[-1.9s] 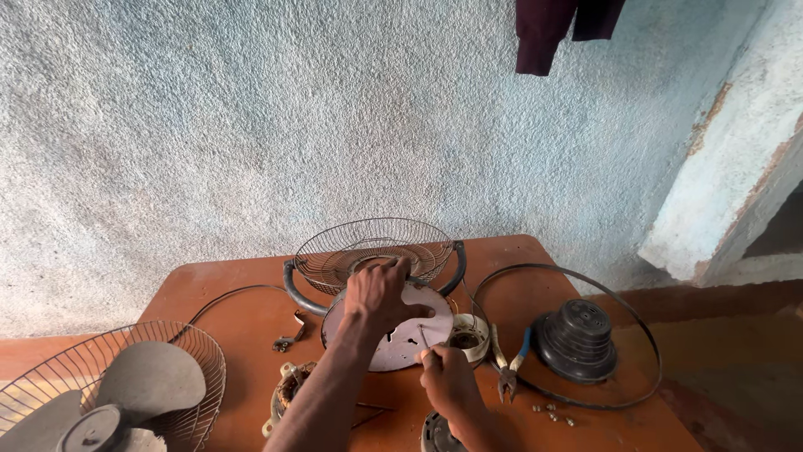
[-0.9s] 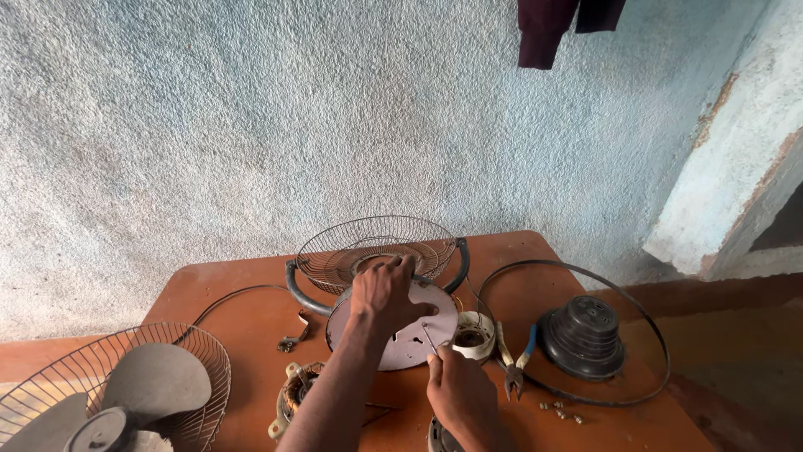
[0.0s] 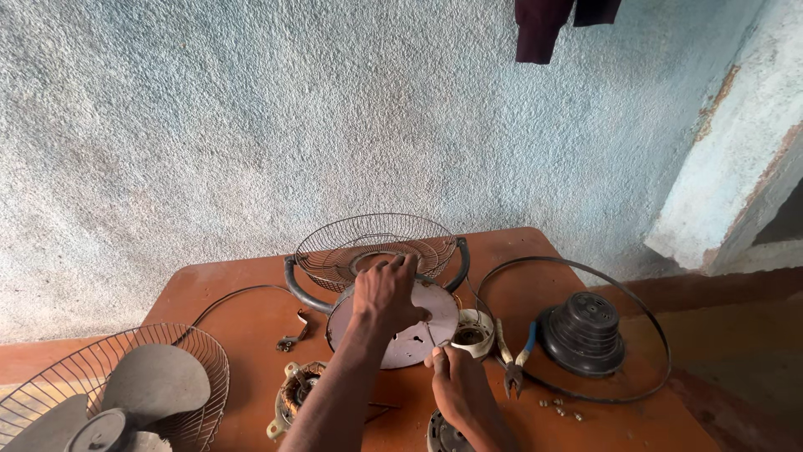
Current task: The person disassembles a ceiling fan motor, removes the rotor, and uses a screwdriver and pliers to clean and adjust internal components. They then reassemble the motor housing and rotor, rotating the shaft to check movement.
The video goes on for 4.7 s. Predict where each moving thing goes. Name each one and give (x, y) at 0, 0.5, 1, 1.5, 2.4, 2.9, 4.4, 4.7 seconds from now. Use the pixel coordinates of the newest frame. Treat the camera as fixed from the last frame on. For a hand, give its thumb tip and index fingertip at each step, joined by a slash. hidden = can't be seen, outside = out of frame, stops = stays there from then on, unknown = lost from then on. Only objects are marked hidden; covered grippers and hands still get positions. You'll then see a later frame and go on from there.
purple-handled screwdriver: (437, 348) (437, 347) (439, 343) (436, 341) (405, 402) (434, 406) stops
pliers with blue and cream handles: (513, 368) (513, 368) (513, 368) (513, 368) (513, 368) (510, 373) (435, 353) (434, 354)
left hand: (428, 320)/(407, 272) (427, 321)/(409, 272) (429, 321)/(408, 275) (429, 321)/(409, 272) (429, 317)/(406, 268) (431, 313)/(403, 271) (424, 365)/(431, 368) (421, 368)/(432, 393)
right hand: (438, 347)/(432, 367) (439, 350)/(433, 368) (439, 345)/(425, 360) (434, 368)/(441, 365) (409, 403)/(416, 387) (528, 396)/(502, 371) (442, 358)/(444, 359) (442, 357)/(441, 364)

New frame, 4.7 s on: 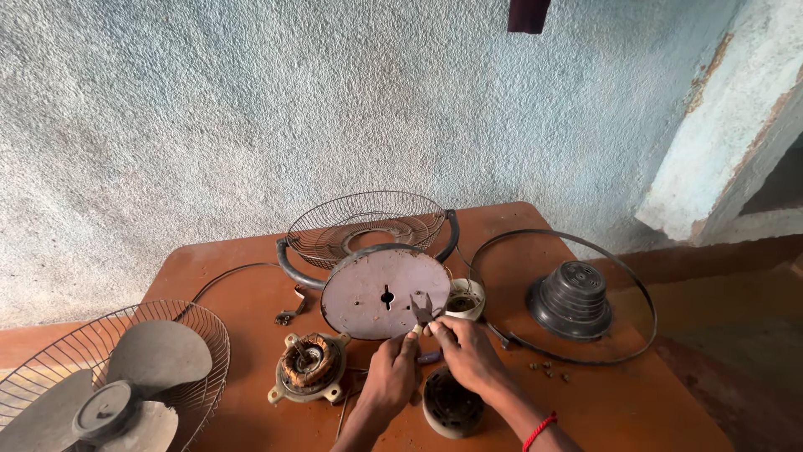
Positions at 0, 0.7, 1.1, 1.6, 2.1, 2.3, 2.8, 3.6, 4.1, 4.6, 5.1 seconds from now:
pliers with blue and cream handles: (423, 321) (425, 317) (421, 316) (428, 316) (424, 315) (425, 315) (425, 312) (449, 309) (429, 316) stops
left hand: (410, 334)/(421, 358) (418, 329)/(430, 347) (409, 329)/(416, 338) (390, 321)/(386, 336) (412, 329)/(410, 338) (419, 328)/(413, 336) (410, 322)/(430, 333) (422, 303)/(453, 305) (416, 306)/(437, 307) (415, 305)/(426, 332) (403, 302)/(391, 303)
right hand: (431, 323)/(430, 331) (431, 320)/(427, 336) (428, 320)/(420, 333) (432, 311)/(412, 324) (423, 314)/(414, 343) (421, 313)/(417, 337) (420, 320)/(427, 334) (455, 324)/(460, 309) (433, 353)/(451, 316) (439, 318)/(419, 343) (435, 323)/(431, 348)

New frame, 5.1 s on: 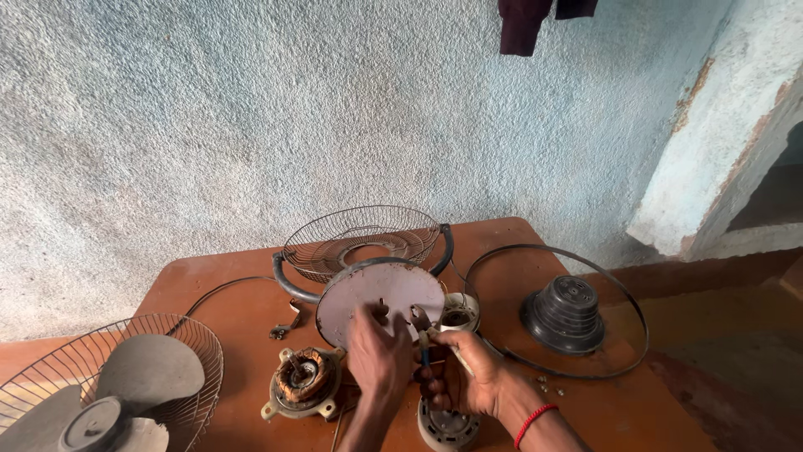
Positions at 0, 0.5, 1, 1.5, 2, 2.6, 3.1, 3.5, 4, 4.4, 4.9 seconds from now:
pliers with blue and cream handles: (425, 333) (426, 331) (426, 331) (427, 338) (421, 332) (420, 330) (421, 328) (421, 327) (424, 327) (420, 317) (440, 322)
left hand: (398, 314)/(386, 314) (388, 268)/(384, 259) (388, 265)/(385, 259) (405, 294)/(377, 251) (407, 298)/(378, 257) (411, 299)/(383, 255) stops
right hand: (431, 334)/(426, 360) (426, 339)/(423, 361) (430, 349)/(428, 365) (441, 366)/(425, 364) (438, 360)/(412, 359) (432, 357)/(412, 354) (432, 348)/(406, 338) (429, 342)/(410, 346) (431, 335)/(433, 349) (427, 336)/(441, 332) (451, 346)/(458, 321)

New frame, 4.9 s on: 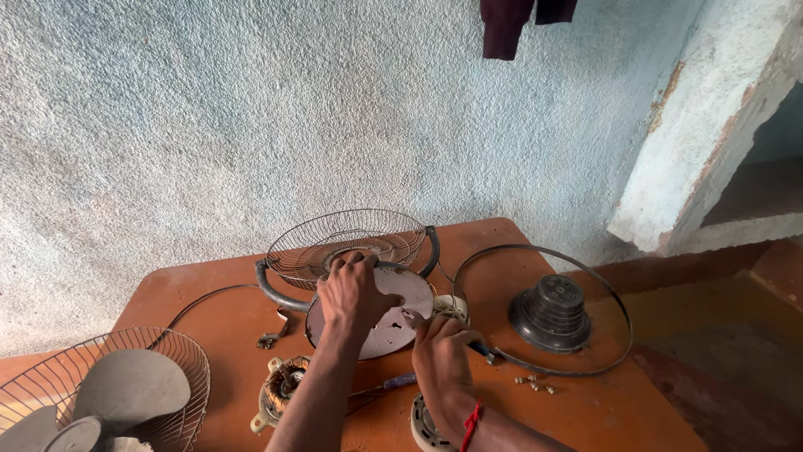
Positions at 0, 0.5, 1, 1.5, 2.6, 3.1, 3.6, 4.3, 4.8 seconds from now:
pliers with blue and cream handles: (429, 326) (435, 335) (425, 347) (447, 330) (429, 257) stops
left hand: (405, 305)/(373, 265) (402, 304)/(373, 263) (400, 306)/(370, 263) (391, 306)/(386, 286) (399, 314)/(392, 315) (398, 305)/(398, 315) (403, 304)/(415, 316) (388, 366)/(379, 371) (338, 322)/(347, 333)
right hand: (441, 350)/(447, 325) (449, 354)/(455, 334) (437, 371)/(431, 366) (438, 353)/(435, 348) (413, 294)/(416, 272) (411, 296)/(414, 278) (409, 298)/(413, 280) (412, 295)/(417, 282) (414, 293)/(417, 277)

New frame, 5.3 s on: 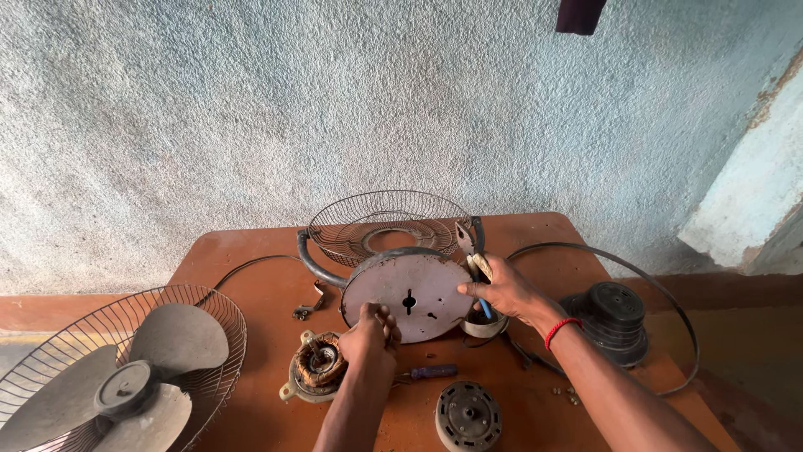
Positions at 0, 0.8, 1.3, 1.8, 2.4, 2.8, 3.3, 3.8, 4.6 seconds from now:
purple-handled screwdriver: (420, 373) (420, 373) (420, 373) (420, 373) (426, 382) (410, 372) (402, 333) (404, 331) (391, 337)
pliers with blue and cream handles: (474, 259) (507, 274) (514, 366) (511, 374) stops
left hand: (374, 305)/(383, 311) (397, 287)/(395, 291) (381, 276)/(397, 247) (373, 270)/(396, 251) (373, 272)/(398, 250) (379, 280)/(399, 252) (377, 306)/(385, 248) (372, 309)/(376, 249) (349, 305)/(347, 273)
right hand: (458, 287)/(460, 271) (500, 281)/(521, 301) (511, 379)/(520, 365) (507, 388)/(516, 365) (447, 366)/(450, 361) (434, 367)/(437, 364) (425, 348)/(433, 348) (417, 356)/(422, 353) (403, 359)/(416, 365)

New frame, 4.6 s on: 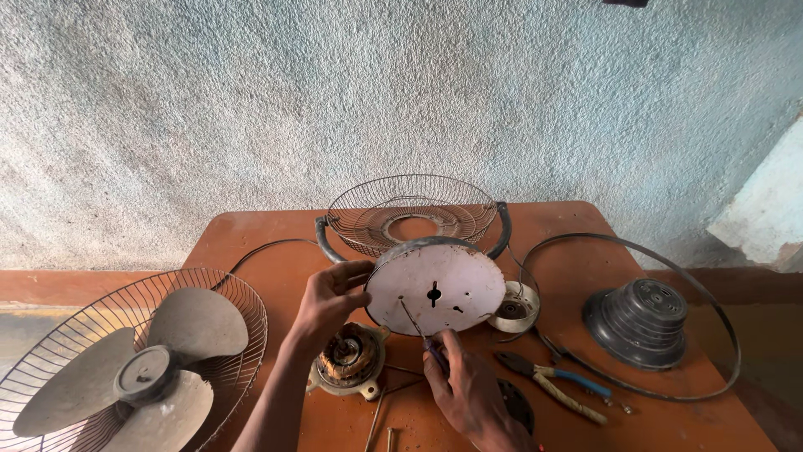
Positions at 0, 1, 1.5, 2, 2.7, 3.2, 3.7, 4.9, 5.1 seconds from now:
purple-handled screwdriver: (428, 343) (428, 338) (429, 336) (423, 337) (415, 321) (416, 320) (422, 328) (419, 323) (416, 321)
left hand: (368, 297)/(367, 262) (372, 306)/(368, 278) (372, 305)/(367, 272) (374, 302)/(369, 274) (365, 277)/(372, 282) (368, 278)/(372, 281) (368, 278)/(370, 282) (372, 275)/(374, 278) (370, 274)/(372, 275)
right hand: (425, 356)/(438, 361) (428, 339)/(433, 352) (428, 343)/(433, 348) (422, 345)/(431, 329) (416, 350)/(422, 321) (418, 357)/(424, 317) (414, 329)/(416, 349) (411, 324)/(422, 328) (419, 320)/(414, 333)

